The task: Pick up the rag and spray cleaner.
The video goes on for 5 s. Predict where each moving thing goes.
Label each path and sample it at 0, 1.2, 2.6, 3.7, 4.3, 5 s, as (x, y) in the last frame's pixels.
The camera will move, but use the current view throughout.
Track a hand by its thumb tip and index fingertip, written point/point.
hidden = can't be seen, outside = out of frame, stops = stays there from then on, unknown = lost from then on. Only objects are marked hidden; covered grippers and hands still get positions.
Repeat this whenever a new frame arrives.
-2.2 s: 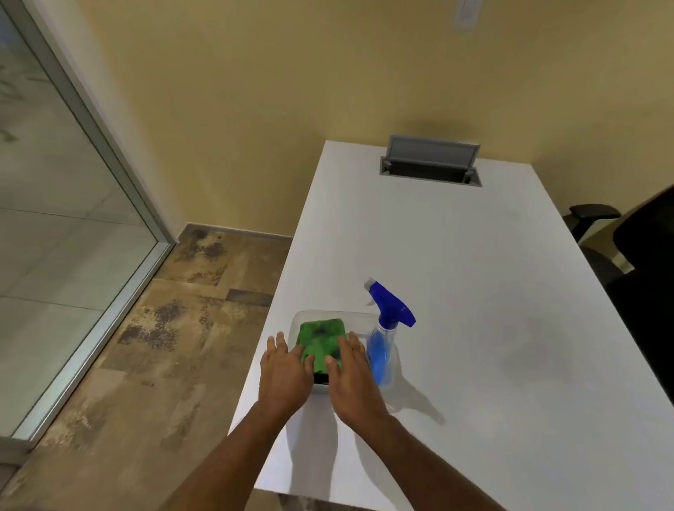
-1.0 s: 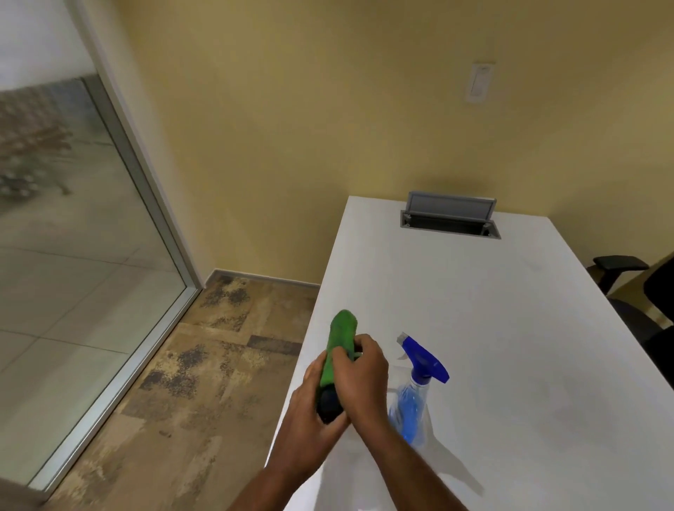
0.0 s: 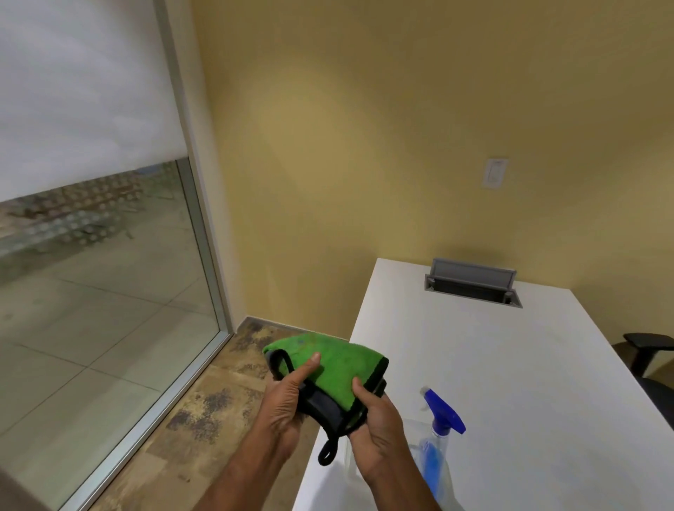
green and black rag: (327, 379) (319, 367) (186, 229) (130, 212) (214, 258) (328, 360)
blue spray cleaner bottle: (435, 451) (418, 417) (319, 324) (296, 346) (324, 326) (454, 434)
left hand: (326, 360)/(323, 359) (305, 346)/(321, 341) (145, 197)/(193, 196) (73, 187)/(135, 181) (172, 230)/(216, 225) (300, 344)/(321, 332)
right hand: (346, 386)/(345, 371) (394, 384)/(397, 373) (245, 246)/(275, 270) (225, 260)/(249, 279) (291, 234)/(302, 244) (431, 387)/(441, 390)

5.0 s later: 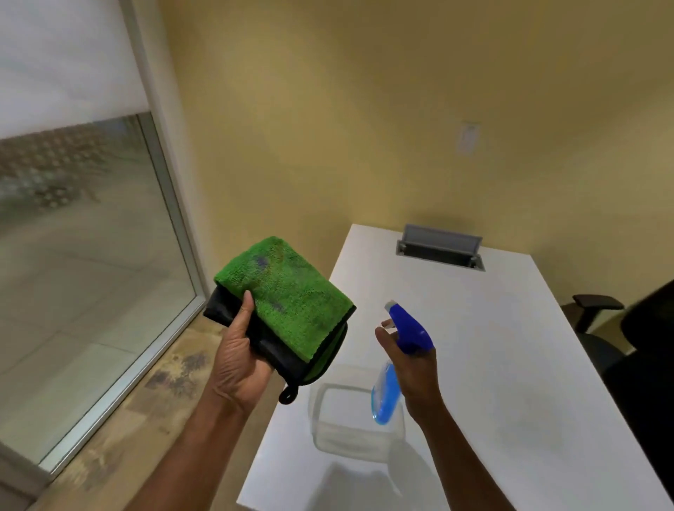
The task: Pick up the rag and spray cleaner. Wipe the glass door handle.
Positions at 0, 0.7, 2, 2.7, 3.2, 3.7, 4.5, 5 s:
green and black rag: (281, 309) (299, 343) (192, 309) outside outside outside outside outside
blue spray cleaner bottle: (394, 371) (393, 381) (366, 374) hidden hidden hidden hidden hidden
left hand: (255, 295)/(277, 285) (279, 331)/(303, 323) (159, 286)/(196, 279) outside outside outside outside unknown
right hand: (379, 334)/(386, 335) (376, 358)/(380, 350) (214, 302)/(234, 283) outside outside outside outside unknown

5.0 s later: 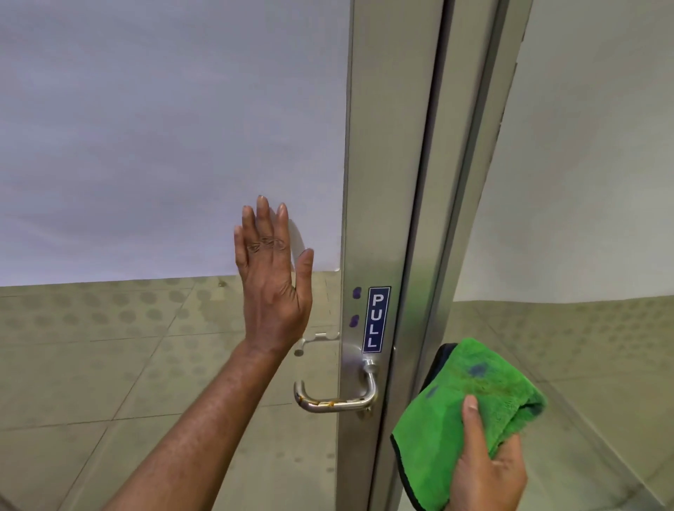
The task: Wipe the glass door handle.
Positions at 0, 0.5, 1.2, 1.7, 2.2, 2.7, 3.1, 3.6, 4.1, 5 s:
green and black rag: (456, 411) (449, 328) (385, 330) (385, 373) (392, 377) (386, 383) (355, 365) (363, 399) (341, 404) (344, 409)

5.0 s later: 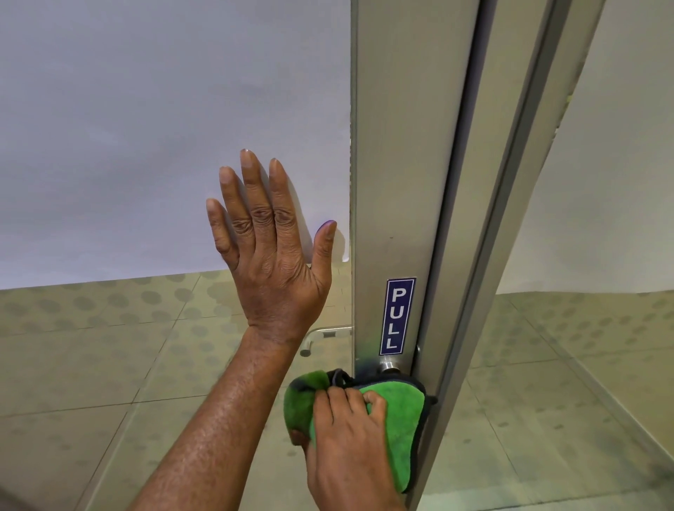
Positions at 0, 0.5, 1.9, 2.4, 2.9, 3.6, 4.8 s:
green and black rag: (360, 421) (375, 406) (397, 404) (379, 427) (292, 478) (370, 501) hidden
left hand: (323, 210)/(261, 162) (322, 211)/(261, 162) (319, 210)/(258, 161) (322, 211)/(259, 163) (320, 215)/(260, 161) (346, 401)/(386, 430) unknown
right hand: (306, 446)/(323, 409) (352, 432)/(341, 405) (363, 432)/(350, 399) (359, 443)/(349, 401) (306, 457)/(311, 434) (398, 459)/(391, 397) unknown

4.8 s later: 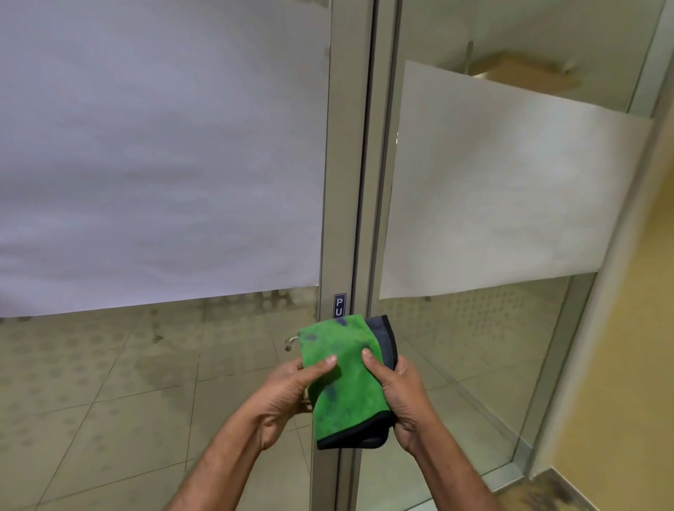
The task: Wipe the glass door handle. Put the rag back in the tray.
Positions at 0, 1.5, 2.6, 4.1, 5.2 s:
green and black rag: (348, 381) outside hidden hidden hidden
left hand: (343, 366)/(340, 366) outside unknown
right hand: (360, 356)/(357, 353) outside unknown

